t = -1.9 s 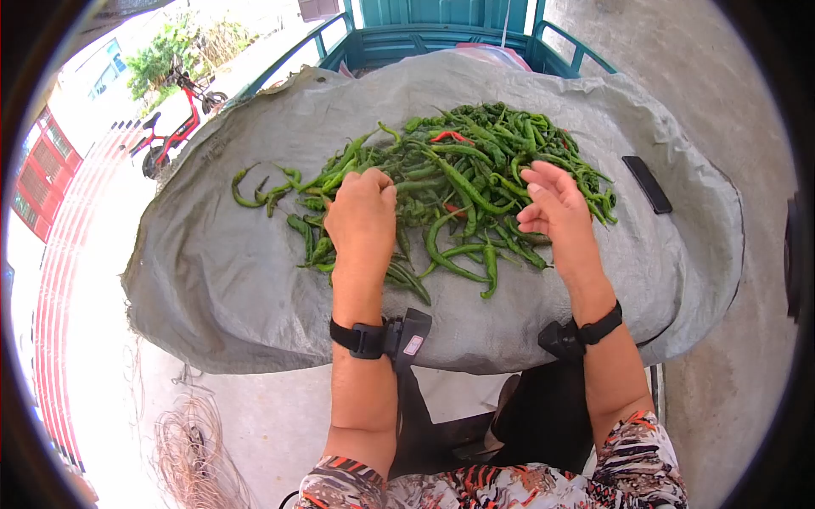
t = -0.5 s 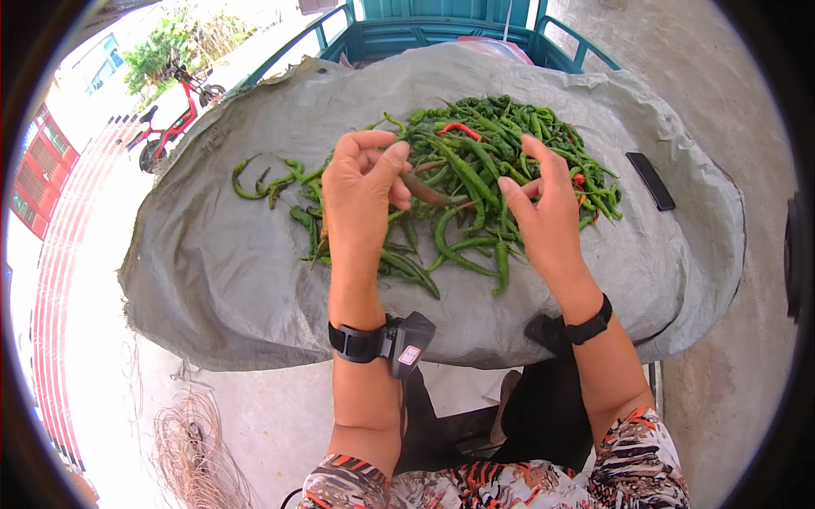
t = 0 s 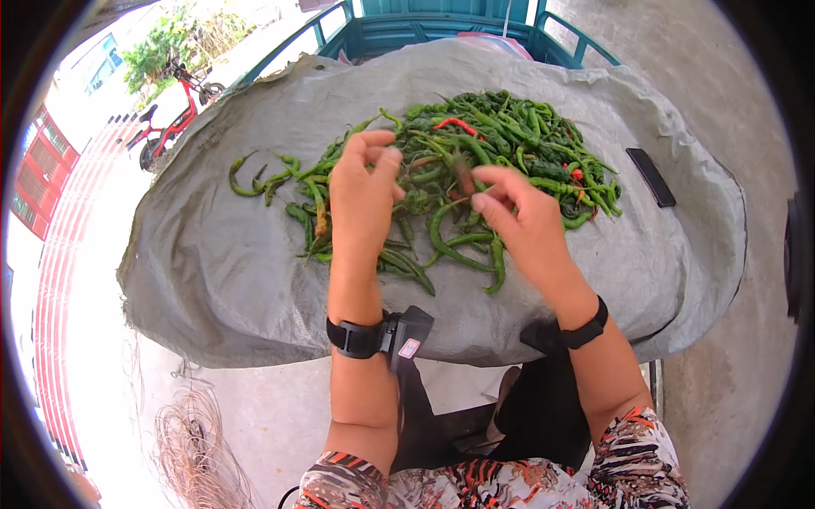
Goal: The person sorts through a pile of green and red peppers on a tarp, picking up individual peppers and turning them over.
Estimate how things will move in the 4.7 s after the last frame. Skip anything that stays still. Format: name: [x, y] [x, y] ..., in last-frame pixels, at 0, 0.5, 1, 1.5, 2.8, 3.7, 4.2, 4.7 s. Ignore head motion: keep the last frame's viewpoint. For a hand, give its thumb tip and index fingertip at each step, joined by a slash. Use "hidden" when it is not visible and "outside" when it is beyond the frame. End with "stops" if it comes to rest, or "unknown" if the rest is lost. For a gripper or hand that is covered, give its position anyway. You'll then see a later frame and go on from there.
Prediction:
brownish-red and green pepper: [463, 174] [479, 137] stops
broad green pepper: hidden hidden [476, 193] [450, 169] hidden hidden hidden hidden
slim light green pepper: hidden hidden hidden hidden hidden hidden [405, 197] [459, 189]
left hand: [401, 151]/[390, 142] [414, 196]/[406, 170] [469, 146]/[477, 162] [392, 135]/[402, 154] [472, 199]/[465, 186] [441, 150]/[453, 162] [399, 217]/[388, 200] [460, 173]/[454, 194]
right hand: [481, 202]/[481, 179] [495, 192]/[496, 164] [461, 230]/[461, 198] [484, 195]/[468, 194] [496, 186]/[499, 171] [476, 210]/[474, 195] [498, 192]/[501, 161] [466, 225]/[464, 201]

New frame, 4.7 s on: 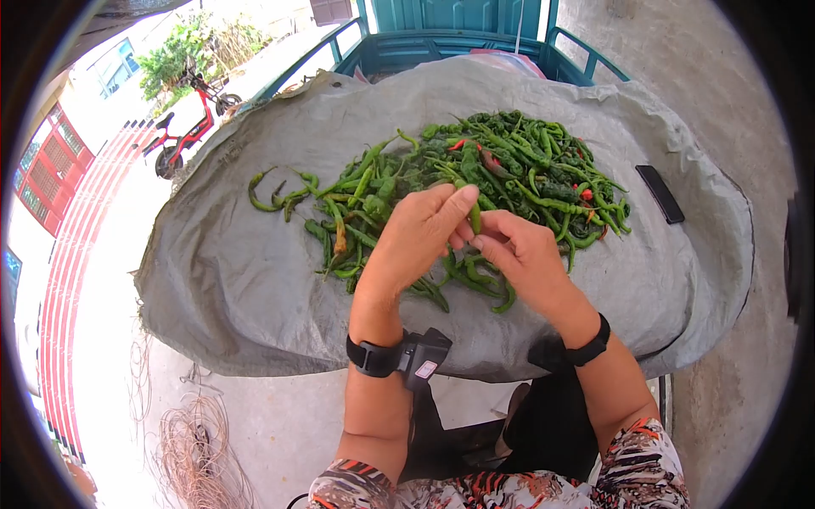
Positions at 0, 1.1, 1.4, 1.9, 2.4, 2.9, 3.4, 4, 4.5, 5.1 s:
stout dark green pepper: hidden [442, 176] [459, 176] [483, 182] [443, 183] [451, 190] [467, 166] stops
slim brown-green pepper: hidden hidden hidden [482, 235] [468, 221] [483, 220] [506, 217] [479, 188] stops
blocky green pepper: hidden hidden hidden hidden hidden hidden [377, 209] [421, 213] [467, 218] [440, 224]
left hand: [474, 197]/[468, 216] [422, 161]/[426, 161] [434, 158]/[441, 160] [463, 181]/[465, 181] [459, 180]/[458, 170] [471, 198]/[465, 178] [505, 237]/[501, 218] [375, 220]/[367, 194] [461, 227]/[453, 197] [419, 231]/[426, 207]
right hand: [479, 246]/[477, 223] [495, 224]/[498, 195] [478, 240]/[478, 199] [515, 202]/[498, 211] [515, 197]/[501, 192] [513, 204]/[504, 206] [543, 187]/[527, 200] [510, 207]/[498, 192] [477, 246]/[478, 213] [501, 227]/[502, 194]

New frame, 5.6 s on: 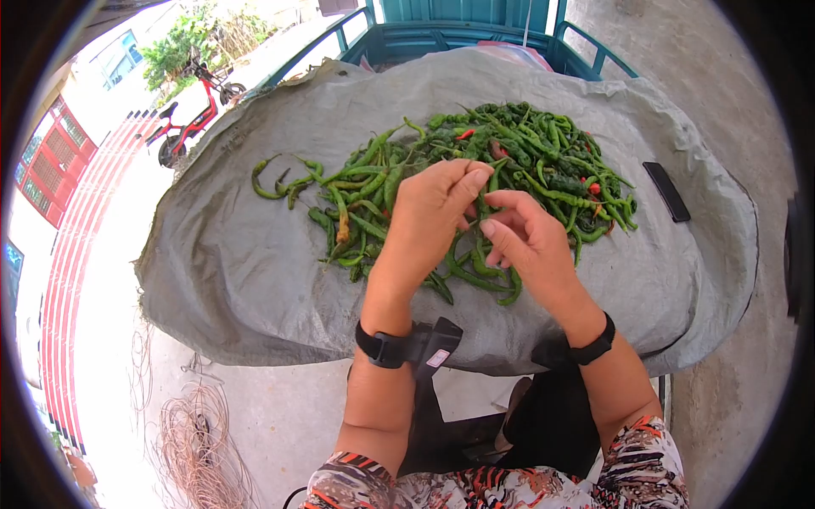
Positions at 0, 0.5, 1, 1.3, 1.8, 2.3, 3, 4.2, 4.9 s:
large wrinkled dark green pepper: hidden hidden hidden [438, 156] [460, 168] [478, 186] [471, 187] hidden hidden
long smooth green pepper: hidden hidden hidden hidden hidden hidden [424, 251] [427, 147] [433, 161]
left hand: [481, 175]/[489, 176] [412, 168]/[413, 165] [420, 186]/[417, 178] [397, 142]/[401, 145] [408, 146]/[422, 152] [432, 173]/[439, 178] [407, 257]/[404, 234] [430, 158]/[446, 169] [422, 172]/[428, 173]
right hand: [489, 227]/[488, 202] [503, 211]/[507, 189] [495, 226]/[493, 199] [499, 221]/[499, 194] [508, 208]/[495, 205] [535, 190]/[520, 181] [503, 217]/[499, 190] [458, 210]/[462, 215] [493, 189]/[485, 191]

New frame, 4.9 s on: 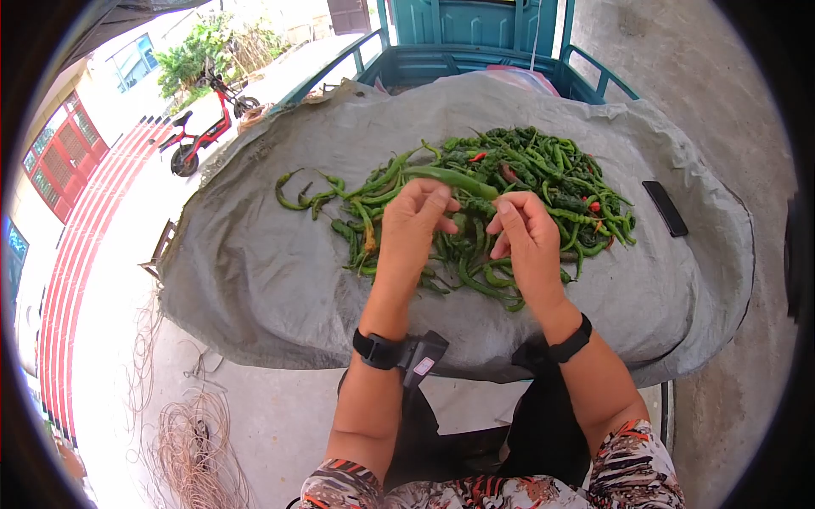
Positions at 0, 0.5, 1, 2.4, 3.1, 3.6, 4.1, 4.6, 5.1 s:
curved green pepper: hidden [439, 209] [527, 197] hidden hidden hidden hidden hidden hidden
curled light green pepper: hidden hidden hidden [444, 199] [475, 200] [497, 185] [490, 194] [482, 203] [482, 203]
long light green pepper: hidden hidden hidden hidden hidden [441, 213] [466, 192] [462, 183] [462, 183]
left hand: [443, 188]/[447, 190] [412, 175]/[423, 181] [482, 203]/[485, 211] [465, 201]/[439, 196] [439, 178]/[446, 197] [400, 180]/[410, 182] [405, 185]/[409, 180] [424, 212]/[414, 200] [451, 190]/[455, 202]
right hand: [504, 204]/[497, 207] [464, 240]/[470, 216] [511, 201]/[505, 197] [462, 240]/[463, 217] [486, 220]/[486, 211] [506, 203]/[510, 190] [486, 219]/[484, 208] [494, 217]/[498, 191] [467, 234]/[463, 221]

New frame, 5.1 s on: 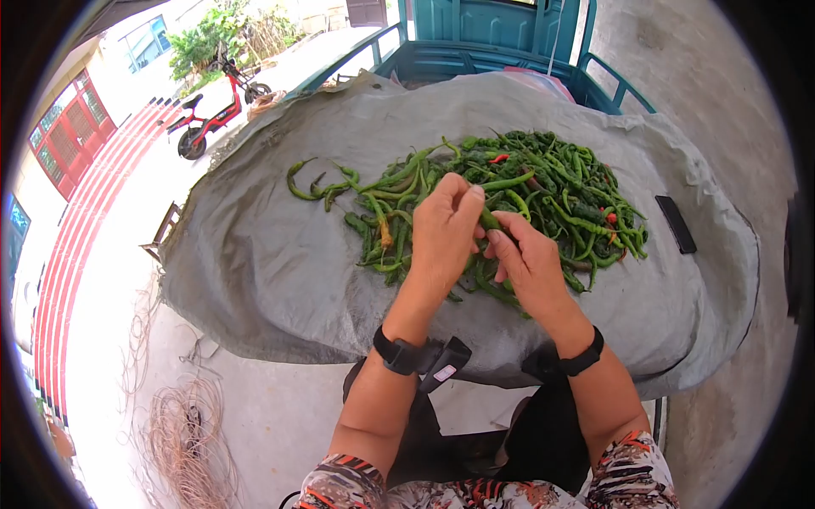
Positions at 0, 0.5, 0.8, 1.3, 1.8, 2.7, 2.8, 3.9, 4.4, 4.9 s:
smooth dark green pepper: [490, 221] [471, 212] [471, 212] [471, 212] [471, 212] [471, 212] [471, 212] [471, 212] hidden hidden
yellow-orange and green pepper: [385, 228] [411, 199] [429, 180] [509, 196] [476, 201] [449, 214] stops
long tapered green pepper: hidden hidden hidden hidden [418, 186] [450, 221] [451, 215] [457, 201] stops
left hand: [478, 191]/[480, 204] [390, 232]/[374, 218] [419, 210]/[417, 193] [410, 212]/[398, 196] [416, 206]/[404, 184] [401, 166]/[431, 175] [396, 166]/[423, 171] [419, 236]/[416, 225] [454, 213]/[450, 219] [428, 287]/[425, 268]
right hand: [490, 238]/[486, 224] [512, 225]/[529, 175] [495, 234]/[492, 207] [536, 205]/[518, 188] [494, 240]/[492, 204] [481, 251]/[469, 231] [482, 251]/[473, 230] [508, 229]/[515, 198] [495, 234]/[487, 216] [502, 238]/[504, 201]

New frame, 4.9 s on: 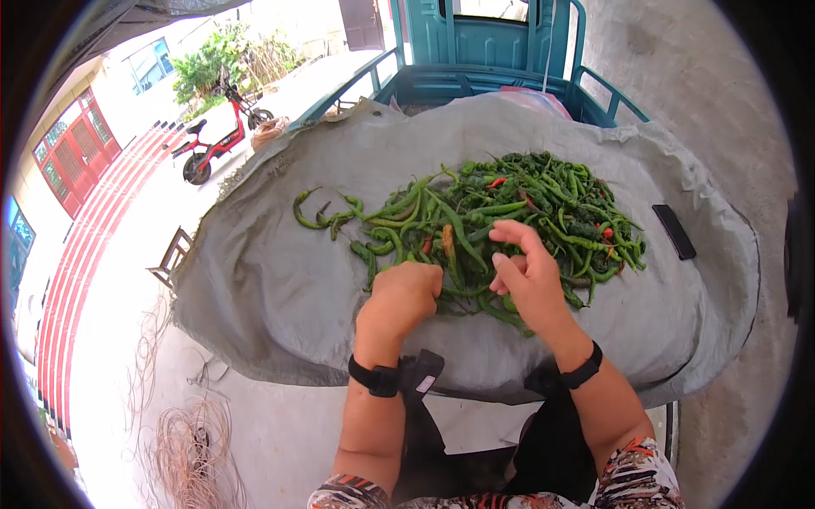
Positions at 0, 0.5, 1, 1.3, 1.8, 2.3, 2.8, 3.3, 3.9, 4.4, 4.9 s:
short dark green pepper: hidden [480, 255] [519, 234] hidden hidden hidden hidden hidden hidden hidden hidden
slender bent green pepper: hidden hidden hidden hidden hidden hidden [456, 268] [491, 165] hidden hidden hidden
small stubby green pepper: hidden hidden [418, 312] [418, 312] [418, 312] [418, 312] [418, 312] [435, 301] [456, 287] [469, 285] hidden
left hand: [432, 310]/[428, 292] [465, 271]/[463, 264] [438, 238]/[438, 237] [419, 294]/[414, 270] [415, 296]/[411, 283] [421, 299]/[415, 291] [434, 271]/[428, 263] [434, 319]/[428, 292] [451, 283]/[447, 279] [464, 280]/[461, 274] [442, 222]/[430, 204]
right hand: [500, 261]/[500, 225] [483, 268]/[478, 251] [509, 246]/[506, 243] [509, 247]/[508, 222] [496, 262]/[486, 249] [481, 274]/[471, 264] [477, 280]/[478, 274] [517, 233]/[505, 215] [464, 289]/[464, 296] [475, 274]/[478, 289] [580, 232]/[582, 210]

